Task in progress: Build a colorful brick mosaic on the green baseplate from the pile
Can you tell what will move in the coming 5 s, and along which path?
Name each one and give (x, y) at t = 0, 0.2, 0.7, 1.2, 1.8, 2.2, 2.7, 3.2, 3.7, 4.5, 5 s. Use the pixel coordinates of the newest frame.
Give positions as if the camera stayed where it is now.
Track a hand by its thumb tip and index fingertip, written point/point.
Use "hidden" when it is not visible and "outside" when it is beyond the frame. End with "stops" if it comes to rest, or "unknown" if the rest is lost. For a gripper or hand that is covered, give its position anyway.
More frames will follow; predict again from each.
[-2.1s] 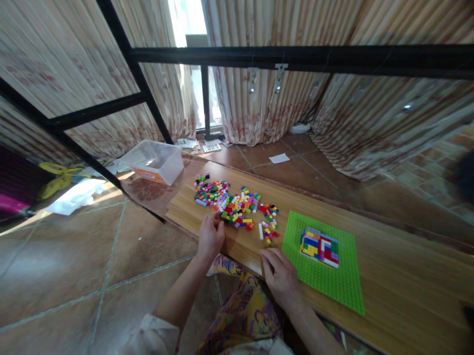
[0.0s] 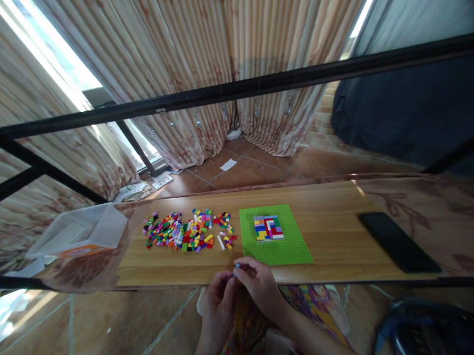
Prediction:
long light blue brick: (237, 266) (245, 269) (257, 245) (258, 230) (259, 231) (258, 229) (258, 228) hidden hidden hidden hidden
left hand: (235, 279)/(237, 278) (241, 274)/(240, 272) (255, 237)/(255, 238) (256, 227)/(258, 222) (258, 226)/(259, 221) (258, 227)/(258, 221) (256, 227)/(257, 221) (258, 224)/(256, 222) stops
right hand: (235, 270)/(233, 265) (247, 268)/(246, 265) (260, 254)/(258, 254) (258, 238)/(259, 242) (267, 242)/(264, 238) (261, 238)/(260, 230) (258, 236)/(257, 231) (259, 237)/(257, 232) (259, 239)/(256, 232) (260, 239)/(257, 234) (260, 238)/(257, 236)

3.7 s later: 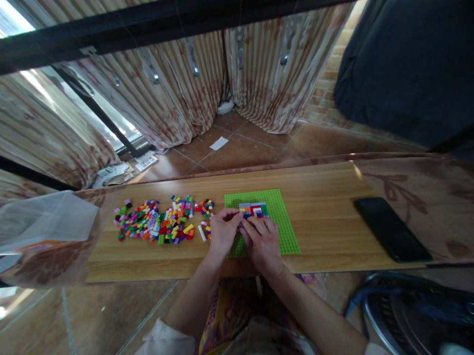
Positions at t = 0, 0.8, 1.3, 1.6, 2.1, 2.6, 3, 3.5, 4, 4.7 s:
long white brick: (202, 233) (202, 233) (202, 233) (202, 233) (202, 233) (202, 233) (200, 236) (244, 261) (246, 225) (238, 225)
left hand: (243, 214)/(241, 212) (244, 215)/(241, 213) (246, 213)/(241, 214) (247, 212)/(241, 215) (211, 238)/(212, 239) (201, 247)/(201, 235) (203, 244)/(201, 231) (248, 275)/(246, 249) (237, 246)/(233, 227) (243, 246)/(240, 224)
right hand: (242, 230)/(239, 222) (243, 231)/(240, 225) (243, 230)/(240, 227) (242, 230)/(239, 226) (256, 236)/(256, 221) (264, 225)/(257, 218) (259, 231)/(251, 224) (245, 263)/(241, 254) (247, 222)/(243, 220) (242, 220)/(240, 217)

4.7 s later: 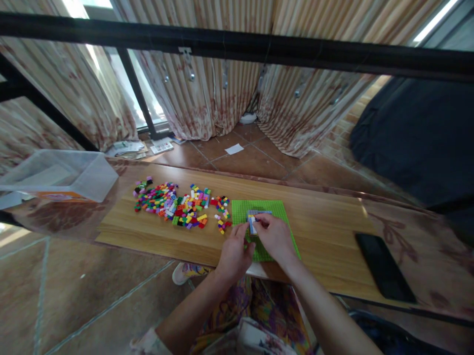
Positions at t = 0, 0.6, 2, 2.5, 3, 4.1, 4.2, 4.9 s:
left hand: (252, 245)/(252, 226) (252, 249)/(251, 227) (247, 249)/(248, 221) (242, 238)/(247, 217) (166, 229)/(159, 215) (158, 215)/(154, 206) stops
right hand: (256, 222)/(253, 219) (254, 221)/(252, 220) (283, 222)/(281, 216) (280, 246)/(277, 237) (262, 249)/(256, 242) (263, 229)/(258, 228) (276, 224)/(271, 222) (265, 209)/(256, 202)

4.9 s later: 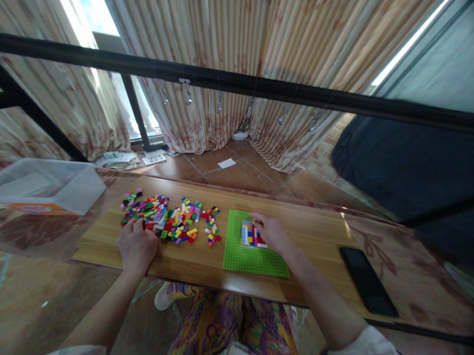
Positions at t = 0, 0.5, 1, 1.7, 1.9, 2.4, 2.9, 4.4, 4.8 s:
right hand: (256, 223)/(247, 216) (256, 222)/(248, 217) (253, 222)/(247, 220) (250, 223)/(245, 220) (226, 240)/(220, 240) (219, 241)/(213, 243) (253, 233)/(248, 231) (257, 225)/(249, 217) (258, 233)/(259, 217)

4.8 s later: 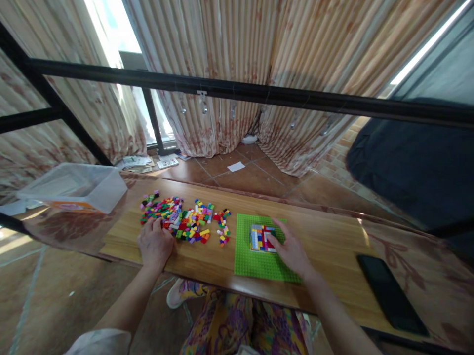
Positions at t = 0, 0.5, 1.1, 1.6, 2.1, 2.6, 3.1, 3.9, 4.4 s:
small red brick: hidden hidden hidden (225, 238) (265, 226) (272, 221) (271, 223) (267, 222) (266, 224)
right hand: (269, 235)/(271, 220) (262, 246)/(270, 222) (227, 243)/(223, 243) (227, 240)/(225, 240) (261, 239)/(252, 236) (274, 224)/(266, 216) (272, 225)/(266, 215) stops

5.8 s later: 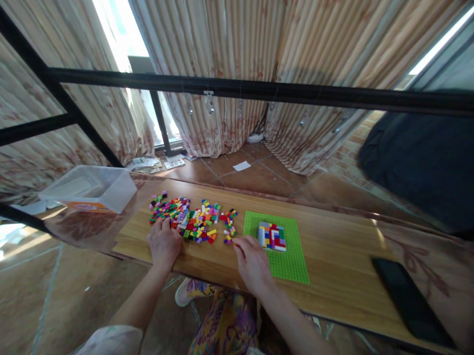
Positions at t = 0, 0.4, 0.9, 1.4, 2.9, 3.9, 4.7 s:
small pink brick: (233, 242) (289, 229) (278, 225) (277, 225) hidden hidden hidden
right hand: (237, 246)/(230, 244) (290, 230)/(285, 229) (280, 226)/(274, 225) (278, 226)/(274, 227) (229, 242)/(224, 236) (294, 237)/(290, 236) (280, 224)/(277, 225)

